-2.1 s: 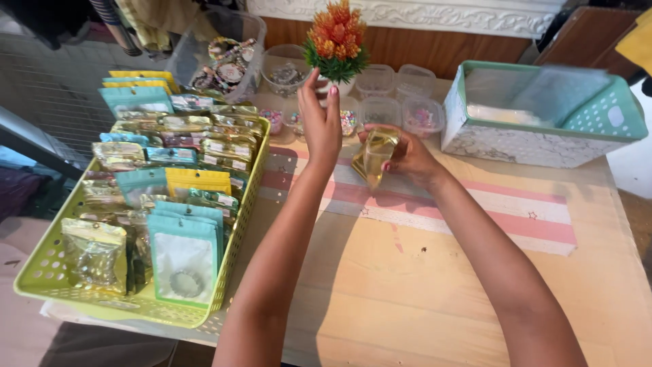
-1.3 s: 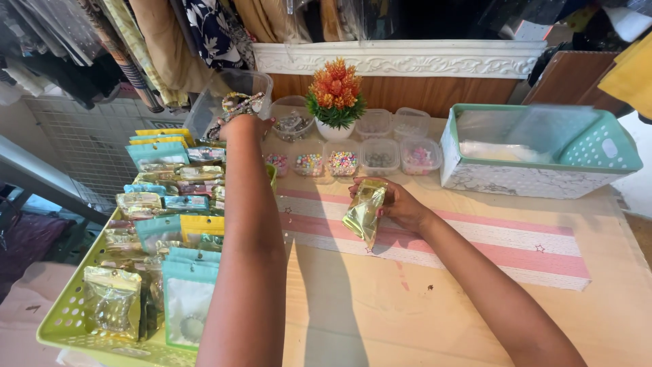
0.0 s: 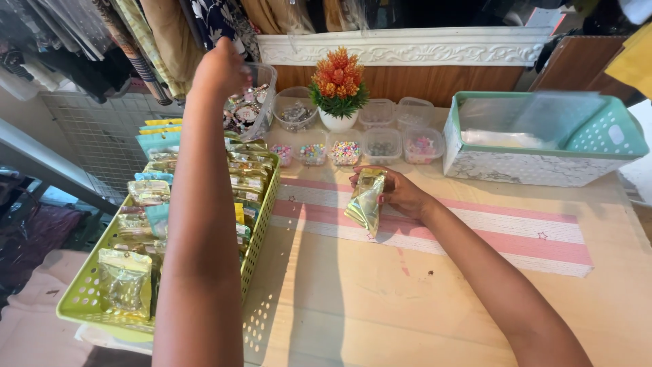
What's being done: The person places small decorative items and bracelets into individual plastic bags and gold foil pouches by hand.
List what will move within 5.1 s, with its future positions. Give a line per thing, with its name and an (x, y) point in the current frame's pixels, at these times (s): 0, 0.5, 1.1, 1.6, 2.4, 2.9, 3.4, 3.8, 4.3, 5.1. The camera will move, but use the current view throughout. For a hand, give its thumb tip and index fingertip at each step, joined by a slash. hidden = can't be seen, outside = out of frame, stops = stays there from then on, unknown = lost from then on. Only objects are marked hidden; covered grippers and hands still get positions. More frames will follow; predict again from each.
gold foil pouch: (366, 202) (374, 208) (373, 212) (378, 219) (390, 206) (413, 175) (395, 177) (391, 182) (393, 196) (388, 188)
pink bead bracelet: hidden (380, 160) (372, 176) (404, 189) (412, 179) (417, 173) (397, 177) (392, 190) (391, 203) (388, 196)
left hand: (242, 65)/(238, 60) (370, 145)/(379, 141) (366, 163)/(376, 155) (408, 181)/(413, 178) (393, 177)/(399, 168) (391, 191)/(378, 169) (384, 181)/(388, 169) (388, 184)/(400, 182) (393, 194)/(402, 188) (391, 188)/(399, 189)
right hand: (380, 200)/(356, 169) (396, 217)/(354, 184) (395, 221)/(354, 188) (402, 219)/(379, 196) (416, 215)/(381, 180) (439, 191)/(408, 122) (412, 181)/(403, 155) (401, 177)/(406, 162) (403, 193)/(391, 185) (406, 186)/(402, 173)

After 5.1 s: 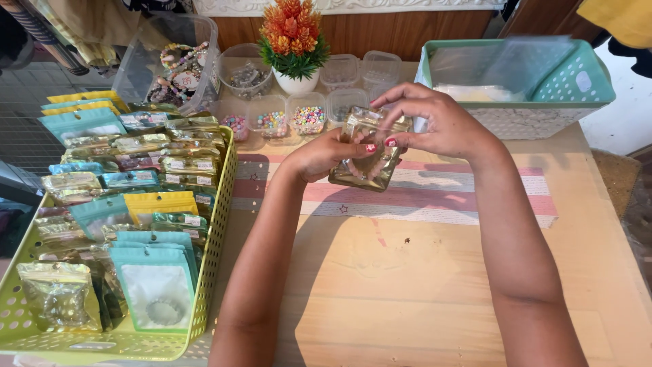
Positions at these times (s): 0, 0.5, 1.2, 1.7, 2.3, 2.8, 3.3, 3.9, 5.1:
gold foil pouch: (369, 151) (372, 152) (371, 143) (376, 138) (377, 141) (358, 140) (218, 208) (165, 298) (178, 296)
pink bead bracelet: (369, 159) (371, 160) (371, 148) (375, 143) hidden hidden (223, 215) (168, 309) (167, 304)
left hand: (371, 150)/(379, 151) (374, 149)/(383, 147) (374, 128)/(369, 126) (365, 117)/(366, 111) (376, 133)/(370, 123) (366, 118)/(373, 104) (197, 202)/(192, 200) (154, 308)/(163, 285) (173, 305)/(186, 240)
right hand: (389, 147)/(384, 132) (392, 147)/(382, 138) (384, 129)/(383, 111) (390, 120)/(393, 107) (388, 123)/(387, 113) (408, 74)/(392, 81) (336, 166)/(333, 165) (327, 172)/(325, 172) (329, 176)/(326, 176)

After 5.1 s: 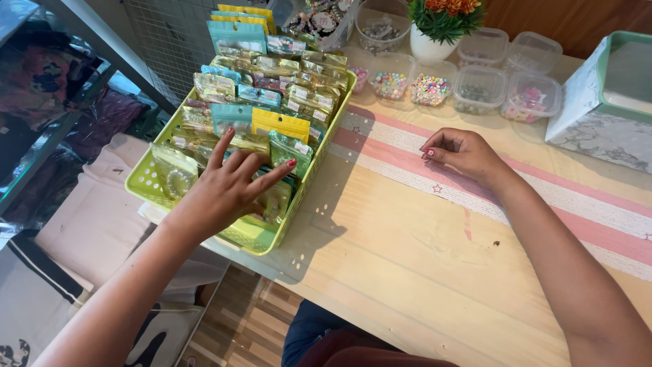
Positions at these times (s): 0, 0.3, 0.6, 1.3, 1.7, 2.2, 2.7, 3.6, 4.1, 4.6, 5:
left hand: (263, 212)/(295, 160) (278, 218)/(298, 154) (373, 149)/(389, 114) (471, 110)/(476, 126) (481, 124)/(480, 135) (481, 129)/(476, 137) (481, 135)/(476, 139) (481, 138)/(475, 139) stops
right hand: (429, 153)/(425, 151) (426, 154)/(423, 153) (425, 155)/(421, 153) (530, 123)/(522, 110) (637, 117)/(641, 98) (631, 130)/(632, 115) (640, 129)/(639, 122) (581, 86)/(582, 92) (619, 110)/(643, 89) outside outside

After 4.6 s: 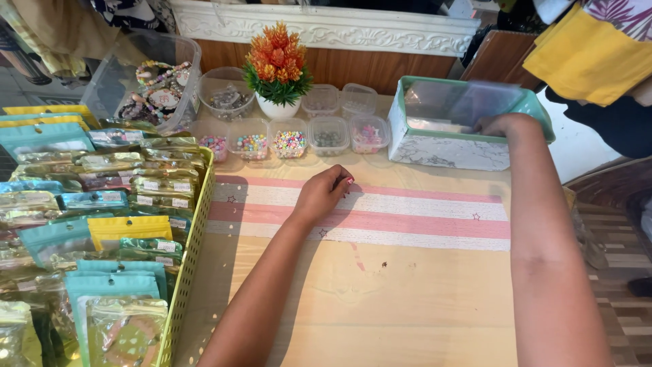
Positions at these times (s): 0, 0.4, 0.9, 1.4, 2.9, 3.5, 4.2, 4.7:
clear plastic bag: hidden (453, 117) (453, 111) (454, 106) (349, 141) (351, 152) (352, 136) (355, 153)
clear plastic bag: hidden hidden hidden hidden hidden (477, 99) (454, 116) (454, 116)
left hand: (349, 180)/(347, 180) (350, 181)/(346, 180) (350, 180)/(346, 179) (350, 178)/(347, 177) (343, 160)/(334, 153) (346, 167)/(345, 160) (335, 158)/(332, 154) (336, 161)/(333, 151)
right hand: (475, 142)/(473, 131) (479, 137)/(472, 118) (477, 116)/(475, 110) (486, 100)/(483, 90) (378, 138)/(381, 132) (500, 88)/(498, 84) (375, 146)/(370, 124) (381, 146)/(381, 140)

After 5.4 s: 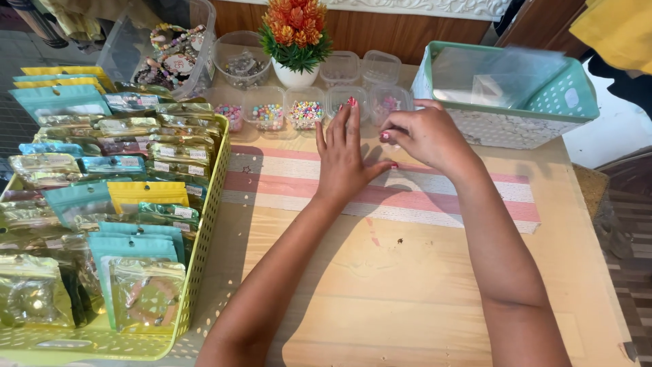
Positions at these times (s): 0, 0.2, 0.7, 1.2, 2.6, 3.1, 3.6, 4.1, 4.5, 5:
clear plastic bag: (373, 148) (372, 155) (367, 145) (361, 122) (361, 161) (363, 162) (362, 164) (362, 166) (355, 161) (352, 167)
white bead bracelet: hidden hidden hidden hidden hidden hidden hidden (309, 8) (365, 113) (369, 135)
left hand: (392, 164)/(354, 105) (391, 165)/(351, 106) (388, 159)/(353, 106) (373, 140)/(348, 107) (187, 65)/(173, 64) (179, 78)/(170, 77) (167, 51)/(148, 20) outside (358, 99)/(369, 94) (368, 125)/(372, 117)
right hand: (385, 135)/(388, 132) (371, 148)/(370, 140) (378, 146)/(368, 130) (366, 128)/(369, 88) (363, 143)/(358, 134) (364, 142)/(359, 135) stops

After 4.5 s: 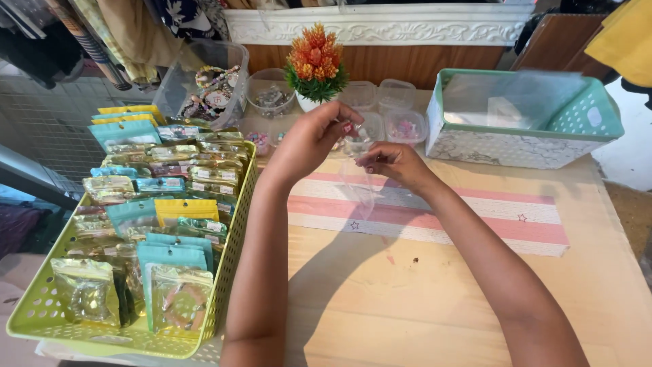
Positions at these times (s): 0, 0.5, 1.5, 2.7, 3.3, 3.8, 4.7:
clear plastic bag: (359, 183) (356, 189) (371, 189) (359, 122) (360, 124) (362, 133) (366, 125)
white bead bracelet: (356, 139) (362, 158) (368, 163) (360, 143) (359, 143) (360, 152) (362, 144)
left hand: (349, 127)/(359, 122) (360, 149)/(365, 142) (368, 150)/(372, 148) (352, 143)/(347, 136) (361, 164)/(357, 137) (357, 150)/(354, 145) (354, 141)/(347, 127)
right hand: (367, 170)/(361, 164) (368, 169)/(359, 163) (380, 155)/(365, 156) (368, 162)/(363, 150) (368, 158)/(373, 146) (372, 150)/(372, 151) (371, 155)/(369, 134)

